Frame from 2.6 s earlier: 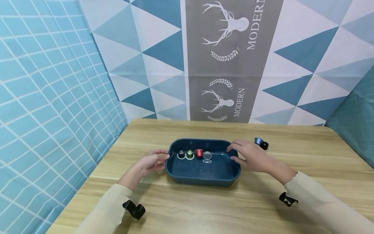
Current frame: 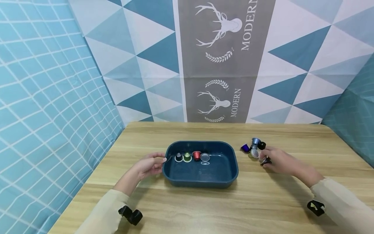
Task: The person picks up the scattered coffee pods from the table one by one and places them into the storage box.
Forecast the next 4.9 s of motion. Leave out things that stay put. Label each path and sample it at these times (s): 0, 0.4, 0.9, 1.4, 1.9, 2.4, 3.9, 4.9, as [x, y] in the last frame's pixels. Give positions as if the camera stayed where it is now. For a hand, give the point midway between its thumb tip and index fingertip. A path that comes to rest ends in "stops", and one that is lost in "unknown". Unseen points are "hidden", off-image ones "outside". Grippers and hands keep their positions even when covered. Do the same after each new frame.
dark gray coffee pod: [265, 160] [266, 161] [264, 162] [262, 162] [259, 161] [253, 159] [239, 149] [230, 147]
right hand: [260, 165] [260, 166] [258, 167] [254, 165] [252, 164] [245, 161] [233, 152] [225, 152]

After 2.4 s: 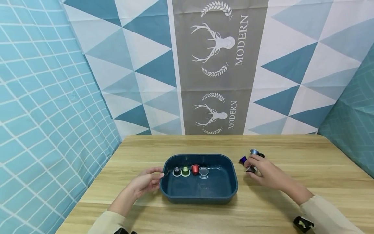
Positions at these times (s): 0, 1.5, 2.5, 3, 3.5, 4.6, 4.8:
dark gray coffee pod: [251, 170] [238, 160] [228, 158] [221, 158] [212, 158] hidden hidden
right hand: [244, 172] [232, 163] [223, 163] [217, 162] [209, 162] [203, 163] [203, 164]

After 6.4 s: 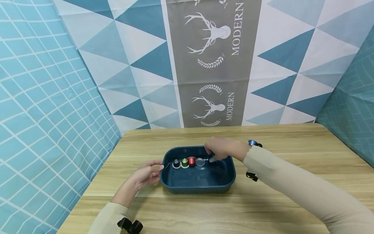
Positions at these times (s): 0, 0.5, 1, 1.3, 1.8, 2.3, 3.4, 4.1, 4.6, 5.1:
right hand: [208, 159] [220, 155] [230, 153] [237, 154] [245, 155] [248, 158] [246, 161] [244, 161] [242, 161] [242, 163]

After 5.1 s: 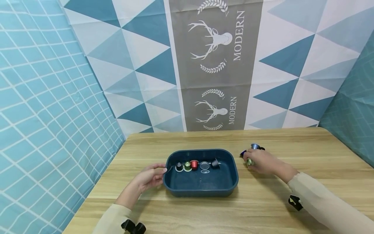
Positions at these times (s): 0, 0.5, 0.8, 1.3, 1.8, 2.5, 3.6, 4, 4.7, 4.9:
light green coffee pod: [250, 162] [248, 160] [248, 158] [246, 159] [242, 159] [233, 154] [211, 155] [204, 156] [187, 162] [184, 164]
right hand: [244, 166] [243, 163] [243, 162] [241, 162] [238, 163] [228, 159] [206, 162] [200, 162] [184, 167] [179, 169]

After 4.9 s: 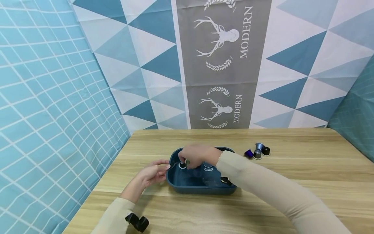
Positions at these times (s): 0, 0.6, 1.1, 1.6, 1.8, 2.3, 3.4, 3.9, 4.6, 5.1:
light green coffee pod: [187, 162] [182, 166] [180, 167] [182, 169] stops
right hand: [182, 167] [177, 171] [174, 172] [176, 171] [178, 171] [190, 169] [197, 167] [207, 166] [226, 157] [236, 154]

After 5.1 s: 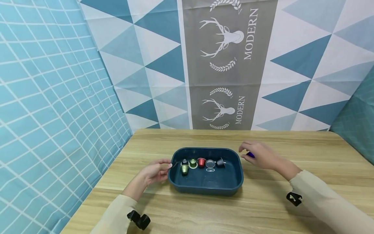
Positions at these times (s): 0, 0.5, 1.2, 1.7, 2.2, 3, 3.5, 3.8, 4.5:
right hand: [239, 155] [245, 157] [246, 158] [245, 161] [246, 160] [245, 163] [244, 162] stops

